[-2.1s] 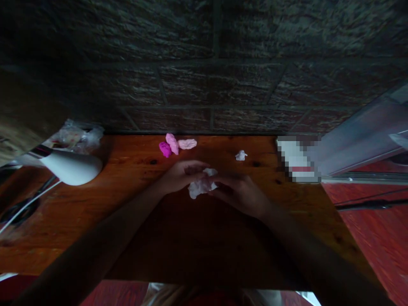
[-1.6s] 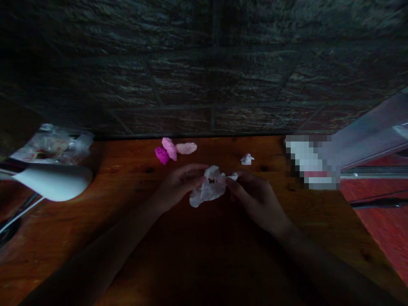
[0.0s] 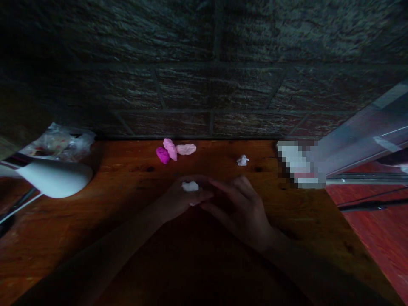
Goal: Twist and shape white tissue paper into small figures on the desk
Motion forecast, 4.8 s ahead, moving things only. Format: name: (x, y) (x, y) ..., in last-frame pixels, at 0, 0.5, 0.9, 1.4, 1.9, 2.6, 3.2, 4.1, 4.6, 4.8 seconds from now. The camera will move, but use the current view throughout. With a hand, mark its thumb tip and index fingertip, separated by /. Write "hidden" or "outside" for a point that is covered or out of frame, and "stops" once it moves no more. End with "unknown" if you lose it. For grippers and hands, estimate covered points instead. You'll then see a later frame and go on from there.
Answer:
white tissue wad: (191, 186) (177, 174) (188, 190) (199, 190) (221, 186) (222, 203) (220, 192) (205, 186) (184, 179) (180, 184)
left hand: (215, 194)/(212, 184) (174, 146)/(173, 185) (188, 158)/(192, 196) (200, 170)/(216, 188) (186, 163)/(216, 177) (174, 155)/(196, 169) (211, 191)/(212, 186) (213, 197)/(213, 186) (204, 174)/(196, 188) (201, 175)/(186, 198)
right hand: (206, 203)/(205, 181) (215, 182)/(215, 194) (191, 188)/(189, 177) (210, 186)/(201, 179) (204, 192)/(204, 181) (212, 179)/(209, 195) (219, 164)/(214, 191) (206, 190)/(198, 171) (216, 175)/(211, 170) (209, 180)/(204, 181)

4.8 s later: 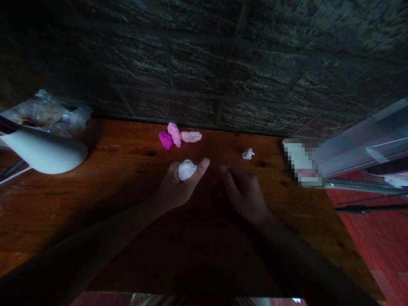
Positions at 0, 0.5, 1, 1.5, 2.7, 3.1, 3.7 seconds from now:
white tissue wad: (187, 170) (196, 169) (216, 181) hidden (216, 183) (215, 184) (214, 180)
left hand: (211, 162)/(192, 184) (222, 175)/(216, 175) (219, 199)/(218, 190) (229, 182)/(224, 188) (236, 192)/(226, 194) (234, 182)/(218, 193) (219, 183)/(220, 182)
right hand: (217, 169)/(210, 170) (219, 169)/(214, 165) (207, 187)/(208, 179) (223, 172)/(222, 168) (227, 183)/(221, 172) (227, 181)/(226, 166) (224, 188)/(213, 175)

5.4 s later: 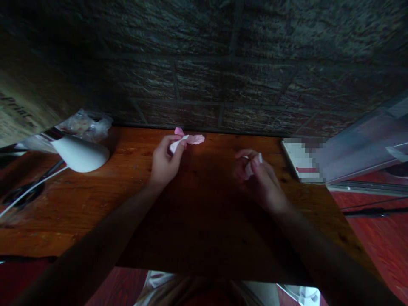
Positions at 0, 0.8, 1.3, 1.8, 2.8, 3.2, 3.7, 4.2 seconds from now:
white tissue wad: (252, 166) (229, 167) (217, 180) (222, 177) (218, 174) (219, 174) (222, 170) (227, 170)
short white tissue piece: (177, 144) (188, 155) (197, 164) stops
left hand: (185, 144)/(185, 141) (209, 170)/(216, 163) (220, 195)/(227, 170) (220, 188)/(223, 167) (222, 186)/(221, 182) (219, 182)/(217, 188) (217, 175)/(217, 185) (219, 179)/(222, 174)
right hand: (250, 157)/(236, 163) (222, 167)/(220, 176) (212, 182)/(208, 192) (213, 182)/(214, 174) (220, 172)/(221, 167) (216, 179)/(217, 172) (218, 176)/(218, 165) (216, 176)/(222, 176)

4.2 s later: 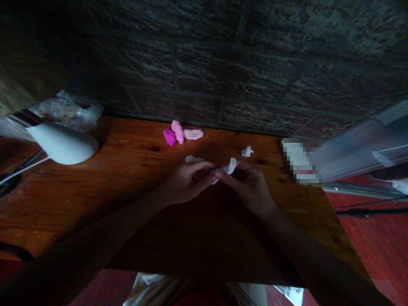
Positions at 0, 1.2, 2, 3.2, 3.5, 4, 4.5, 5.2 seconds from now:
white tissue wad: (227, 168) (218, 171) (219, 170) (219, 174) (220, 173) (218, 178) (218, 178) (215, 174)
left hand: (218, 177)/(221, 172) (218, 182)/(217, 177) (217, 179)/(214, 181) (216, 180)/(212, 174) (217, 180)/(214, 177) (217, 181)/(217, 178) (216, 181)/(215, 178) (219, 180)/(217, 175)
right hand: (216, 175)/(222, 174) (219, 175)/(219, 155) (224, 169)/(223, 161) (220, 173)/(218, 168) (223, 171)/(219, 166) (219, 186)/(213, 177) (219, 184)/(216, 180) (221, 179)/(215, 175)

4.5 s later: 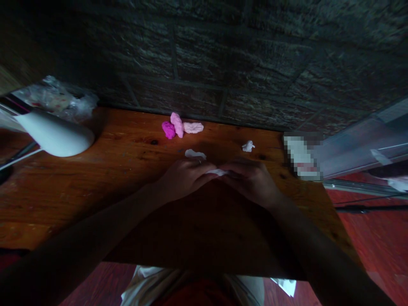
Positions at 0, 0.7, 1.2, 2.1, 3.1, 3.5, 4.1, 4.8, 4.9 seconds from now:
white tissue wad: (218, 172) (215, 167) (216, 168) (215, 167) (231, 186) (226, 181) (221, 179) (222, 187) (222, 190)
left hand: (217, 175)/(216, 172) (219, 173)/(218, 168) (217, 173)/(214, 173) (215, 170)/(210, 177) (215, 165)/(209, 179) (215, 164)/(205, 181) (219, 170)/(209, 182) (220, 174)/(212, 183) (219, 176)/(211, 183)
right hand: (220, 177)/(217, 174) (221, 173)/(216, 169) (220, 175)/(213, 168) (219, 176)/(212, 169) (216, 171)/(214, 169) stops

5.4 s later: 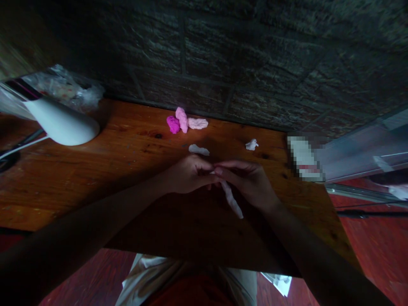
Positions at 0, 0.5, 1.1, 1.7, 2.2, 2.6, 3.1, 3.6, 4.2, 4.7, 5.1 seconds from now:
white tissue wad: (228, 192) (228, 181) (228, 174) (229, 175) (232, 177) (234, 165) (224, 161) stops
left hand: (221, 176)/(215, 187) (222, 170)/(219, 178) (221, 164)/(217, 174) (219, 161)/(220, 160) (220, 162)/(222, 162) (218, 148)/(217, 153) (220, 153)/(223, 164) (222, 158)/(222, 164) (221, 154)/(222, 166) (224, 158)/(223, 167) (227, 157)/(224, 167)
right hand: (216, 170)/(214, 167) (221, 163)/(218, 164) (221, 165)/(220, 156) (222, 164)/(221, 158) (222, 165)/(224, 161) (229, 158)/(227, 154) (232, 158)/(227, 157) (230, 157)/(221, 160) stops

